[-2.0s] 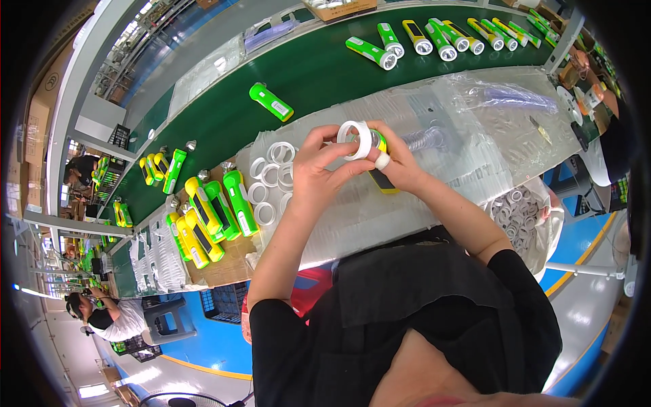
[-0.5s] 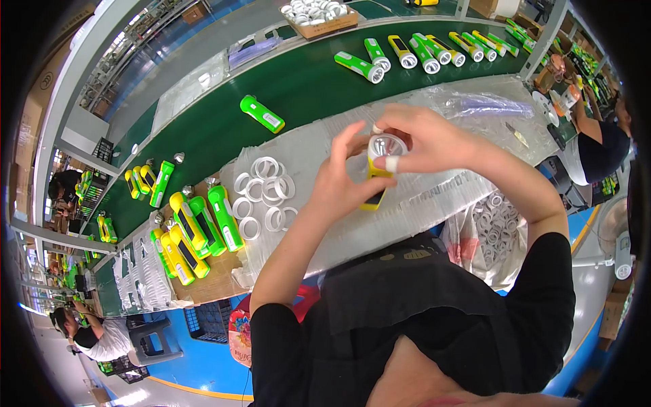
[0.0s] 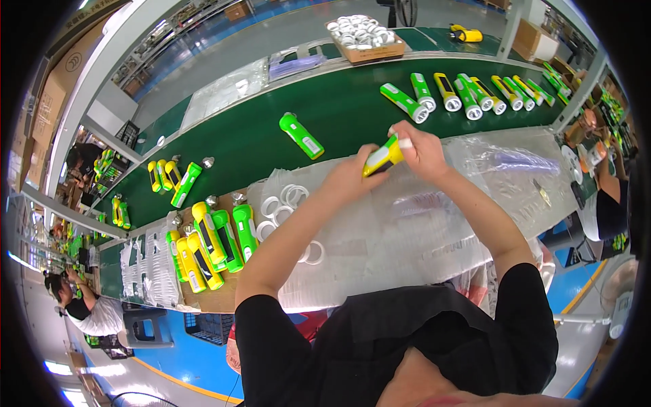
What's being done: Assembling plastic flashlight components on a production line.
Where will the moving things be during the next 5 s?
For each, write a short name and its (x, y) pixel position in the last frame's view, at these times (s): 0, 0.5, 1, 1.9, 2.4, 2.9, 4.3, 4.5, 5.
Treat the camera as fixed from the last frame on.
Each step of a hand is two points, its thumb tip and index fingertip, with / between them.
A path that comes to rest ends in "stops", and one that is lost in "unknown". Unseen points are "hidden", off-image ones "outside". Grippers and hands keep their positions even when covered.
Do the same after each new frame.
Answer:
green and yellow flashlight: (384, 156) (376, 97) (422, 135) stops
green and yellow flashlight: (302, 136) (325, 129) (424, 227) (418, 273) (432, 272) (414, 286) (408, 251) (414, 250) (416, 250)
white plastic ring: (431, 193) (432, 172) (432, 145) stops
white plastic ring: hidden hidden hidden hidden hidden hidden (398, 217) (419, 214) (423, 205)
left hand: (387, 175)/(376, 146) (348, 148)/(337, 139) (389, 218)/(383, 201) (397, 220)/(406, 206) (404, 223)/(399, 196) (398, 259)/(410, 240) (399, 240)/(398, 213) (412, 242)/(416, 210) (431, 230)/(424, 208)
right hand: (399, 133)/(396, 130) (371, 116)/(381, 106) (428, 191)/(408, 185) (410, 234)/(400, 225) (430, 231)/(413, 222) (399, 257)/(386, 246) (404, 223)/(399, 192) (423, 227)/(422, 206) (426, 221)/(435, 197)

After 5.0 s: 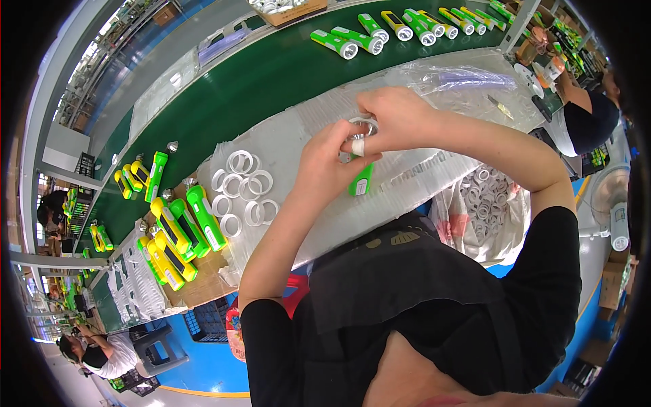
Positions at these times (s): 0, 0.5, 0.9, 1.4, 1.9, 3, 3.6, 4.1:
green and yellow flashlight: (360, 175) (358, 173) (386, 164) (311, 55) (323, 46) stops
green and yellow flashlight: (205, 217) (205, 217) (205, 217) (206, 209) (252, 172) (366, 202) (378, 196) (352, 211)
white plastic ring: (360, 130) (361, 130) (355, 108) (346, 80) (337, 53) stops
left hand: (378, 155)/(363, 133) (376, 153)/(362, 126) (377, 194)/(377, 143) (215, 196)/(190, 182) (261, 175)/(233, 147) (345, 171)/(349, 145) (350, 174)/(350, 144) (331, 187)/(337, 166)
right hand: (371, 148)/(374, 121) (368, 138)/(372, 118) (382, 141)/(361, 116) (321, 56)/(330, 47) (273, 147)/(270, 140) (353, 167)/(340, 158) (361, 170)/(347, 162) (334, 184)/(321, 176)

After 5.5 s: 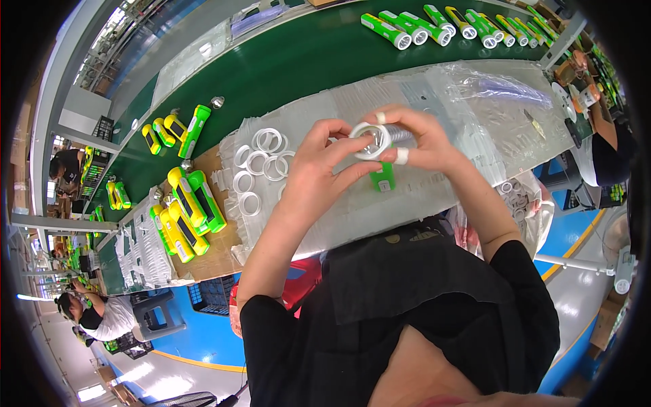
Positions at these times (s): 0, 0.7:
white plastic ring: (368, 140) (393, 141)
left hand: (373, 169)/(372, 137) (402, 165)/(391, 139)
right hand: (381, 160)/(370, 119) (413, 153)/(399, 133)

